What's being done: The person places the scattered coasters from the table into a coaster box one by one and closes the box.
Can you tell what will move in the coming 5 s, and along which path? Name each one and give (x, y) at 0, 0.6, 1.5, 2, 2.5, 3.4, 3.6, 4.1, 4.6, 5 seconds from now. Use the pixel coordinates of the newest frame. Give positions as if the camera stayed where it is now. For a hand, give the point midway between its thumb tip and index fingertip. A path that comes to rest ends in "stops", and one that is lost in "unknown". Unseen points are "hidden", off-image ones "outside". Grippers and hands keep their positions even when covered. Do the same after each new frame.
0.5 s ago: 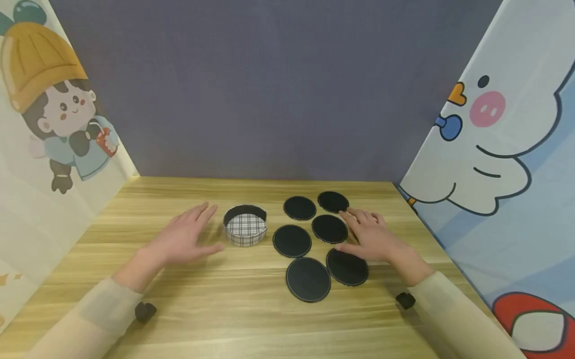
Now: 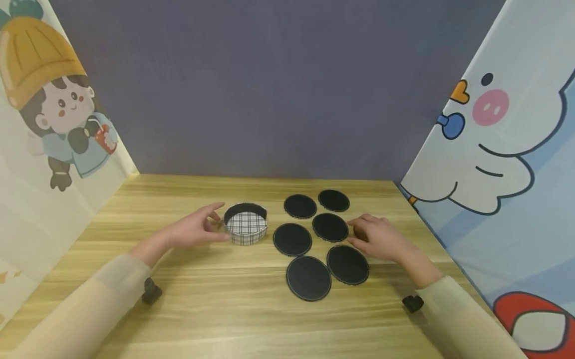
round black coaster: (348, 265) (348, 265) (348, 265) (347, 265) (351, 268) (352, 268) (352, 267) (349, 254) (337, 243) (321, 237)
right hand: (352, 234) (357, 233) (354, 258) (350, 264) (353, 266) (355, 270) (356, 269) (351, 254) (338, 244) (323, 238)

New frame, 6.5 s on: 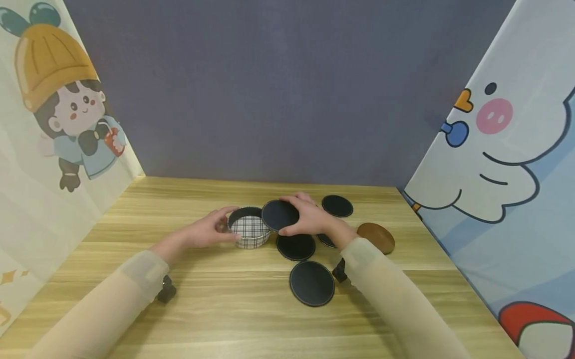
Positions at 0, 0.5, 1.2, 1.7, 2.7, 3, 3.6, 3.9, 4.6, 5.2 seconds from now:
round black coaster: (280, 215) (268, 214) (258, 218) (251, 221) (252, 224) stops
right hand: (281, 214) (269, 214) (259, 219) (253, 221) (251, 222) (256, 221) (258, 223) (264, 223) (298, 251) (319, 277)

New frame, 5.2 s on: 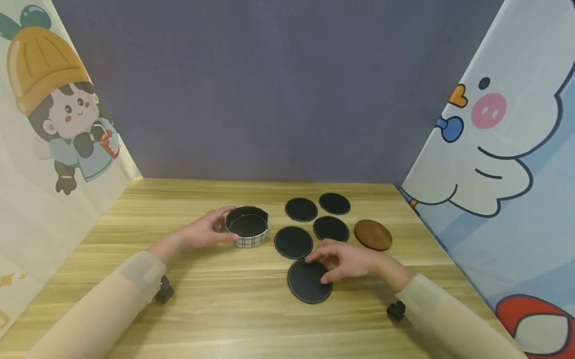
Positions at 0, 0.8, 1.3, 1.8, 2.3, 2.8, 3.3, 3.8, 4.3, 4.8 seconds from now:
round black coaster: (310, 280) (306, 291) (301, 295) (302, 295) (301, 295) (301, 296) (302, 293) (304, 271) (309, 250) (305, 239)
right hand: (316, 274) (318, 285) (314, 290) (303, 294) (300, 299) (301, 299) (302, 295) (304, 271) (308, 251) (304, 238)

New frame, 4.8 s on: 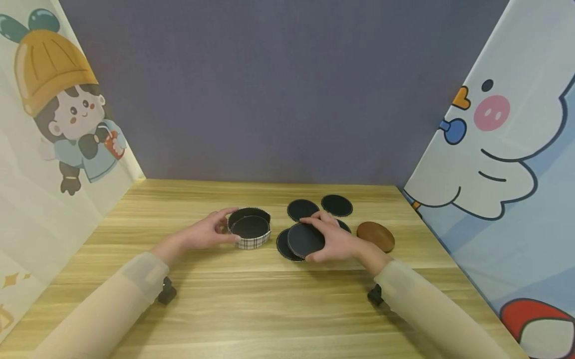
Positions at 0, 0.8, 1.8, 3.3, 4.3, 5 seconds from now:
round black coaster: (306, 240) (293, 229) (269, 217) (251, 220) (247, 222) (246, 222)
right hand: (305, 240) (292, 227) (269, 216) (250, 219) (245, 223) (245, 224)

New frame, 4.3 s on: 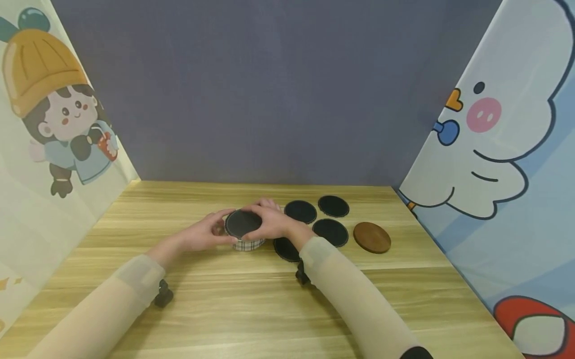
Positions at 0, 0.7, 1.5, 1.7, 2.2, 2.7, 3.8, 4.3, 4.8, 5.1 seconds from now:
right hand: (242, 225) (242, 225) (275, 219) (286, 222) (305, 231) (304, 238) (295, 251) (294, 259) (296, 264) (290, 263)

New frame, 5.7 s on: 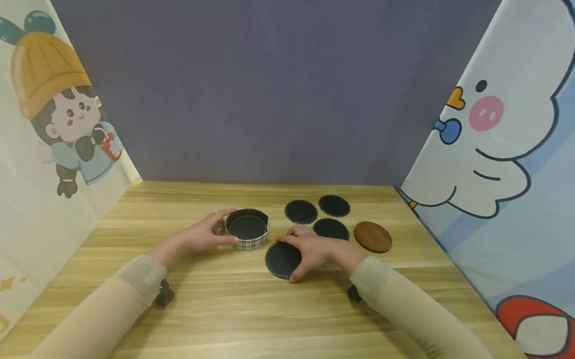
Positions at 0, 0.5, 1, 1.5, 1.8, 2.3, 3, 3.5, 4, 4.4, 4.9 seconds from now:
round black coaster: (285, 259) (286, 259) (288, 253) (288, 243) (287, 235) (282, 224) (264, 218) (253, 220) (247, 222) stops
right hand: (285, 261) (285, 261) (289, 254) (288, 242) (287, 235) (282, 223) (264, 218) (253, 219) (247, 221) stops

